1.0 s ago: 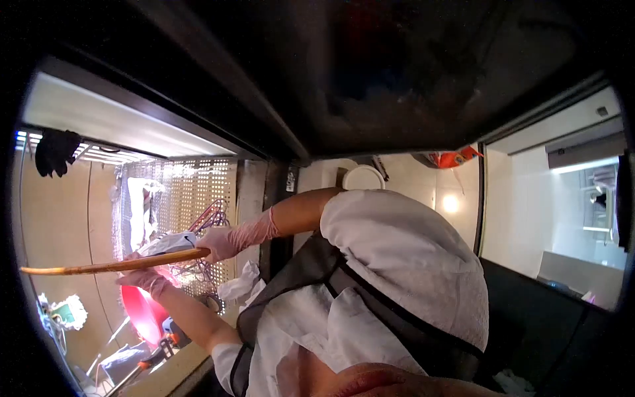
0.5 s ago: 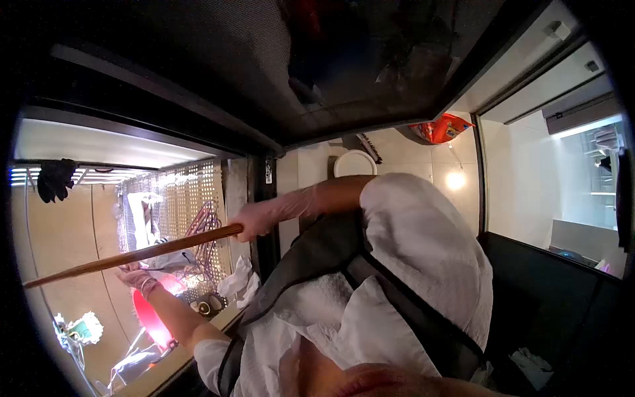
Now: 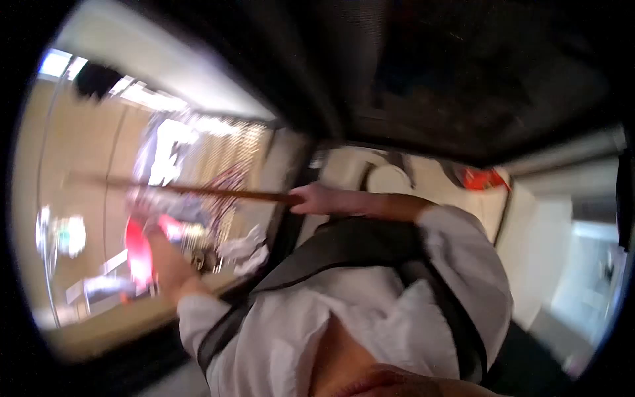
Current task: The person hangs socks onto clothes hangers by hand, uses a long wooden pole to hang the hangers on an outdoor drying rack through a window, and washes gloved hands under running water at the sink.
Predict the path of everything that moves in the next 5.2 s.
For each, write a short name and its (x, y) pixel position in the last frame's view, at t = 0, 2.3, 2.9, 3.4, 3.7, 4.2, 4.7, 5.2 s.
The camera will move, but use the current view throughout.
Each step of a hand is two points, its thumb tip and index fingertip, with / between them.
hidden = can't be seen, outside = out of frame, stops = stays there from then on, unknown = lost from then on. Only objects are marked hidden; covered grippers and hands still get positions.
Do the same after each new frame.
long wooden pole: (198, 191) (125, 240) (103, 231) (92, 217) (98, 213) (106, 205) (162, 216) (194, 229)
purple hanger with white socks: (174, 206) (74, 252) (45, 263) (35, 240) (41, 227) (94, 120) stops
left hand: (127, 204)/(135, 198) (113, 242)/(123, 234) (75, 226)/(80, 222) (69, 217)/(72, 209) (81, 212)/(80, 205) (91, 207)/(88, 200) (149, 208)/(151, 201) (210, 203)/(219, 204)
right hand: (299, 216)/(295, 205) (182, 262)/(188, 256) (223, 265)/(230, 262) (182, 260)/(187, 258) (182, 258)/(188, 257) (198, 250)/(204, 250) (273, 257)/(278, 252) (306, 277)/(314, 264)

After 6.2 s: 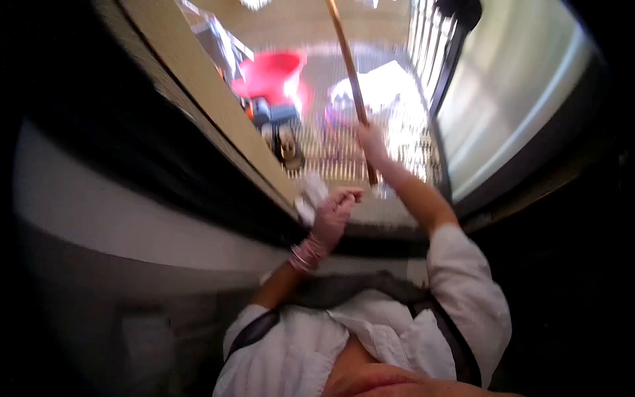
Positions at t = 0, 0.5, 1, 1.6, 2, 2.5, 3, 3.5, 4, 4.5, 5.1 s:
long wooden pole: (350, 69) (304, 118) (318, 81) stops
black-framed window screen: (573, 308) (573, 308) (573, 308) (573, 308) (508, 387) (423, 396) (408, 181) (421, 134) (429, 102) (429, 98) (437, 89)
left hand: (351, 199)/(358, 192) (333, 217)/(338, 215) (401, 209)/(404, 211) (467, 301)/(468, 302) outside outside (421, 306)/(413, 295) (431, 198)/(428, 189) (448, 140)/(448, 132) (444, 136)/(444, 128) (463, 112)/(460, 106)
right hand: (352, 126)/(353, 128) (302, 136)/(303, 136) (412, 204)/(406, 207) (464, 385)/(466, 381) outside outside (415, 353)/(416, 352) (472, 320)/(474, 317) (540, 231)/(541, 226) (539, 216)/(539, 217) (533, 192)/(535, 189)

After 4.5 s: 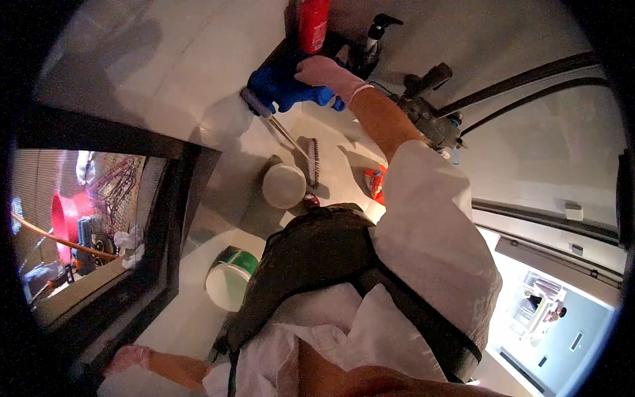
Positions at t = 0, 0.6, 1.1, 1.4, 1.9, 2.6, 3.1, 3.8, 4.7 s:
black-framed window screen: (84, 218) (66, 204) (92, 351) (113, 380) (105, 380) (96, 313) (80, 312) (62, 311) (55, 288)
left hand: (120, 349)/(113, 353) (82, 315)/(78, 315) outside outside outside (106, 386)/(101, 377) unknown
right hand: (298, 78)/(303, 74) (227, 86)/(224, 75) (249, 247)/(249, 226) (285, 244)/(285, 222) (274, 244)/(273, 223) (246, 284)/(237, 276) unknown

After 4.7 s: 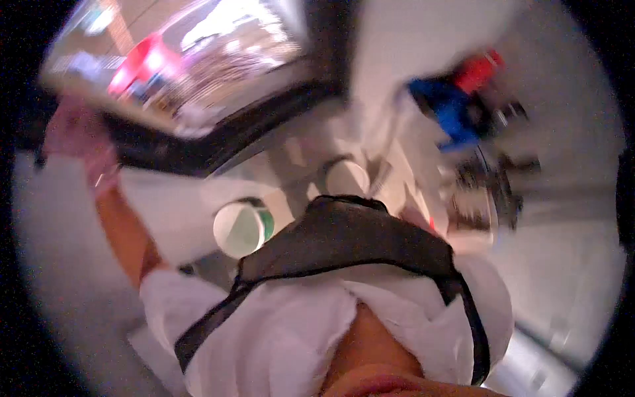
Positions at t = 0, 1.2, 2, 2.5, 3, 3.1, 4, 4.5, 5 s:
black-framed window screen: (189, 65) (276, 22) (276, 22) (276, 22) (276, 22) (276, 22) (276, 22) hidden hidden
left hand: (82, 86)/(86, 101) (287, 106)/(279, 110) (455, 248)/(453, 245) (480, 258)/(479, 256) (474, 304)/(472, 302) (470, 310)/(468, 308) outside outside outside
right hand: (397, 213)/(396, 212) (397, 277)/(395, 277) (344, 300)/(343, 300) (387, 331)/(385, 327) (387, 314)/(384, 312) (389, 326)/(386, 325) outside outside/(341, 396) outside

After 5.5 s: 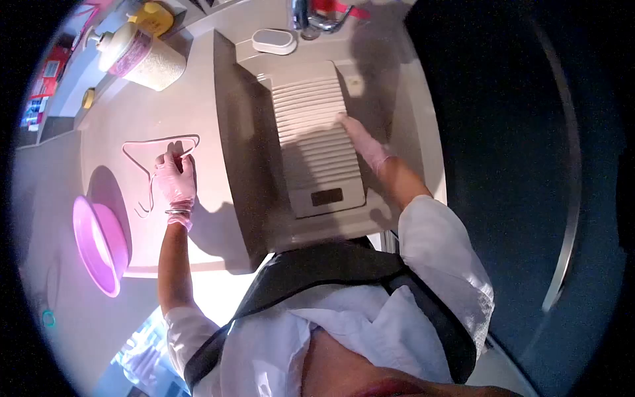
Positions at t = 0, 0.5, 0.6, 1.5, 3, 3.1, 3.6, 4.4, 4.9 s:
small pink hanger: (156, 159) (159, 146) stops
beige ribbed washboard: (316, 137) (303, 133) stops
left hand: (185, 156)/(175, 147) (177, 152)/(171, 148) (176, 152)/(170, 148) (172, 168)/(169, 162) (167, 150)/(161, 149) (166, 149)/(161, 148) (165, 146)/(161, 144) (168, 150)/(163, 148) (167, 151)/(162, 150)
right hand: (341, 115)/(335, 118) (321, 115)/(324, 117) (311, 116)/(317, 116) (374, 84)/(380, 78) (353, 154)/(352, 151) (355, 160)/(354, 158) (360, 146)/(361, 145) (360, 157)/(357, 157) (347, 131)/(347, 129)

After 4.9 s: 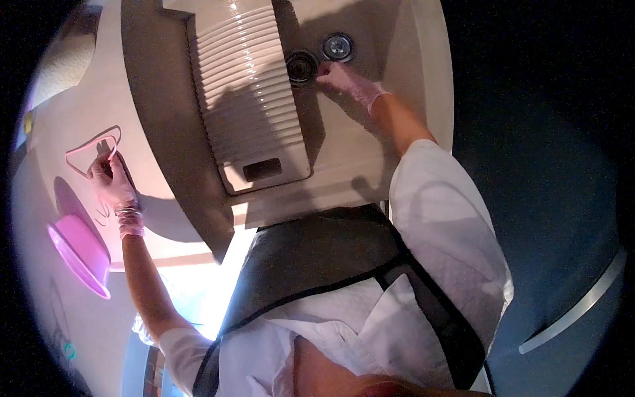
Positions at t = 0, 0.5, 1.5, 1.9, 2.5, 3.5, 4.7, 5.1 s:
small pink hanger: (92, 161) (92, 161) (111, 152) (146, 115) (200, 136) (204, 125) stops
left hand: (113, 155)/(109, 155) (113, 155)/(110, 154) (143, 131)/(135, 125) (191, 98)/(188, 90) (259, 157)/(252, 153) (260, 147)/(249, 145) (256, 154)/(246, 150) (259, 154)/(250, 149)
right hand: (318, 79)/(318, 76) (308, 83)/(306, 79) (338, 37)/(332, 53) (383, 89)/(384, 99) (385, 84)/(386, 76) (409, 69)/(401, 65) (418, 57)/(415, 61) (422, 75)/(419, 81)

